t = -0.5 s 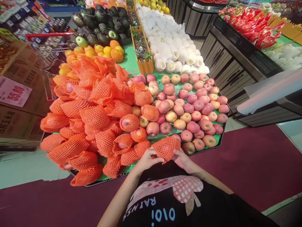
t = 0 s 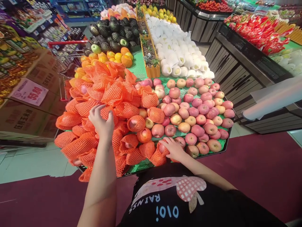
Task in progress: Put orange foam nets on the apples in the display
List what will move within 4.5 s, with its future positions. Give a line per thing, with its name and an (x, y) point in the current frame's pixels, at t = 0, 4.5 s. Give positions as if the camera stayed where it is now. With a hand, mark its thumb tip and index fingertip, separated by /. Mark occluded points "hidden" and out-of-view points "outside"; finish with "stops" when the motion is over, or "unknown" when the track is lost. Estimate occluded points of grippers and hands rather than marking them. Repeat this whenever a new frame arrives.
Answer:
right hand: (167, 155)/(159, 142) (170, 142)/(164, 143)

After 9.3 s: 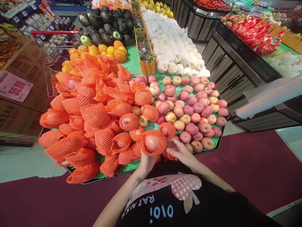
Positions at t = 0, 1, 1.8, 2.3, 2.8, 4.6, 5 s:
apple in orange foam net: (153, 143) (156, 148) (160, 148) (163, 144) (164, 151) (174, 153) (180, 111)
orange foam net: hidden hidden hidden hidden hidden (141, 88) (113, 87)
right hand: (165, 149)/(166, 142) (168, 146)/(168, 145) (160, 160)/(158, 138) (169, 144)/(169, 134) (169, 141)/(165, 142) (177, 157)/(184, 145) (178, 109)/(187, 103)

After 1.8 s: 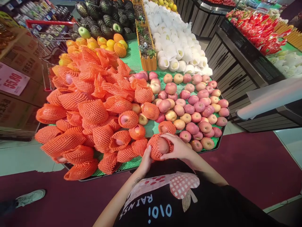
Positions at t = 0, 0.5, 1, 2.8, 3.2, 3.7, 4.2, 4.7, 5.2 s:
apple in orange foam net: (159, 147) (162, 143) (163, 150) (174, 152) (181, 110) (173, 94) (166, 79) stops
orange foam net: hidden hidden hidden (142, 84) (112, 83) (122, 100) (132, 118) (163, 150) (195, 152)
left hand: (151, 144)/(155, 140) (154, 149)/(149, 148) (167, 160)/(160, 139) (140, 81)/(131, 80) (109, 90)/(105, 90) unknown
right hand: (160, 160)/(158, 137) (169, 144)/(169, 134) (169, 140)/(165, 141) (177, 157)/(184, 145) (180, 108)/(189, 102) unknown

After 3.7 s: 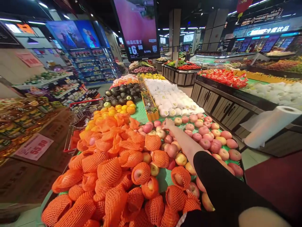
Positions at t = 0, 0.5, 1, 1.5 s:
apple in orange foam net: (177, 137) (168, 125) stops
orange foam net: (137, 157) (147, 173) (183, 212) (221, 206)

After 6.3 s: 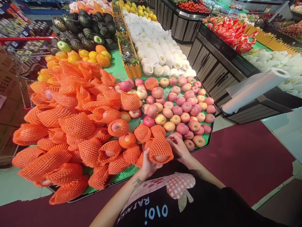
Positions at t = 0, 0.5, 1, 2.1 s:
orange foam net: (159, 149) (162, 149) (171, 120) (166, 123)
red apple: (160, 155) (162, 149) (171, 119) (165, 121)
left hand: (150, 147)/(163, 150) (137, 131)/(139, 128) (116, 122)/(114, 119) (116, 101)/(113, 100)

